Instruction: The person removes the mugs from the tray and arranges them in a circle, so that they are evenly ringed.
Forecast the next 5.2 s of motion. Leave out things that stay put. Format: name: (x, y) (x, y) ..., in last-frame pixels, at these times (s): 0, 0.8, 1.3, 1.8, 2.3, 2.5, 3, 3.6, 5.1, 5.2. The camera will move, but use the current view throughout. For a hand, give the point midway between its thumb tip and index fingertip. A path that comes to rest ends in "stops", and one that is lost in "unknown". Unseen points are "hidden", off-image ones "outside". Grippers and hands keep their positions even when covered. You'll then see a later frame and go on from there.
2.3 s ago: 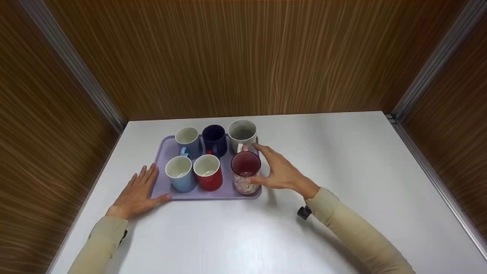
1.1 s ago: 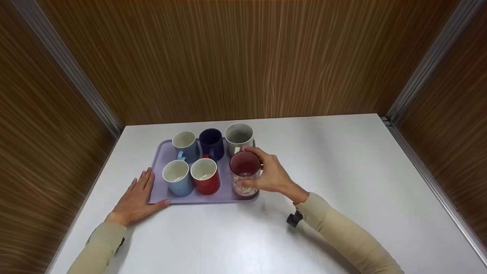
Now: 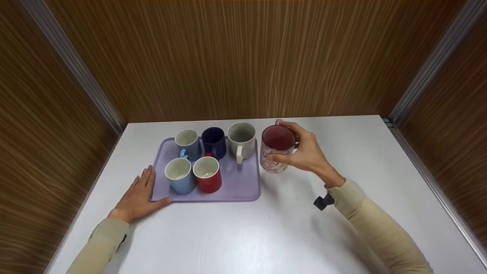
pink patterned mug: (277, 148) (309, 137) (317, 139) stops
right hand: (278, 138) (311, 127) (320, 129) (323, 131) (322, 131) (322, 131) (325, 126) (276, 130) (210, 169) (209, 169)

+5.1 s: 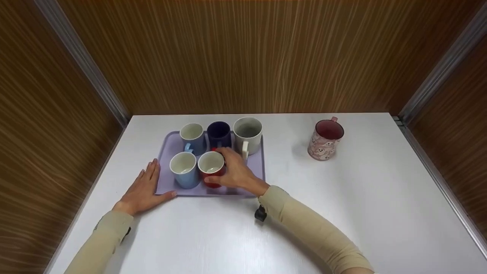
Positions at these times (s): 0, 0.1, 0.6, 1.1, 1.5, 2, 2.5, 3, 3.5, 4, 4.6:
red mug with white inside: (212, 169) (212, 169) (212, 168) (210, 162) (219, 163) (244, 163) (274, 162) (315, 149) (347, 138) (361, 140) (353, 155)
right hand: (215, 164) (214, 164) (215, 162) (212, 158) (220, 159) (245, 158) (275, 155) (315, 141) (349, 130) (365, 133) (358, 146)

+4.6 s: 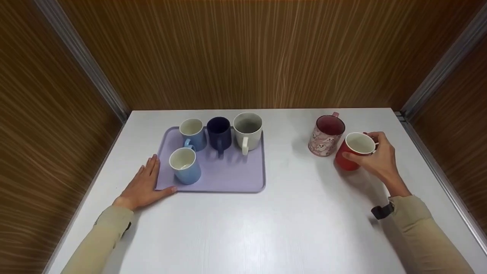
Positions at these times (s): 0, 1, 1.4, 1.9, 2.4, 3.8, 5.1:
right hand: (360, 142) (351, 146) (353, 139) (320, 122) (255, 125) (188, 159) (183, 159)

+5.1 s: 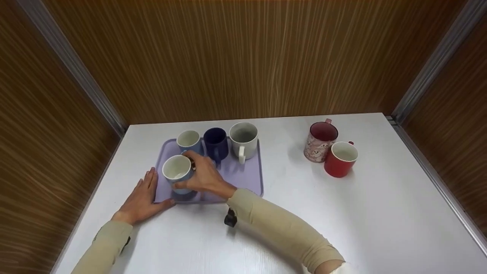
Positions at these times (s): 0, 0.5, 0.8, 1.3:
light blue mug: (180, 174) (181, 171) (189, 170) (213, 162)
right hand: (181, 170) (184, 167) (191, 165) (215, 157)

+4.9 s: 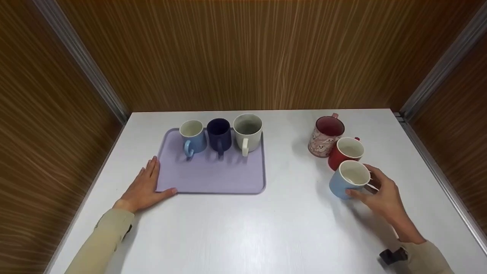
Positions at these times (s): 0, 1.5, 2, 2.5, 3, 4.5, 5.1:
large off-white mug: (247, 132) (247, 132) (247, 132) (247, 132) (248, 133) (250, 129) (259, 127)
right hand: (357, 177) (356, 160) (288, 144) (257, 142) (251, 144) (254, 141) (268, 141)

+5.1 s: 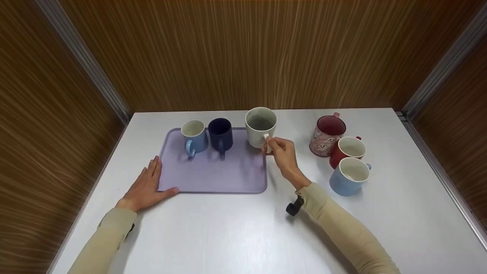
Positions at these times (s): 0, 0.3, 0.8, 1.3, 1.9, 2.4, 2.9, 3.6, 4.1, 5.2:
large off-white mug: (260, 127) (265, 130) (279, 135) (291, 137) (298, 138) stops
right hand: (269, 141) (282, 143) (301, 145) (311, 148) (317, 151) (320, 150) (322, 148) (318, 136) (292, 124) (228, 143)

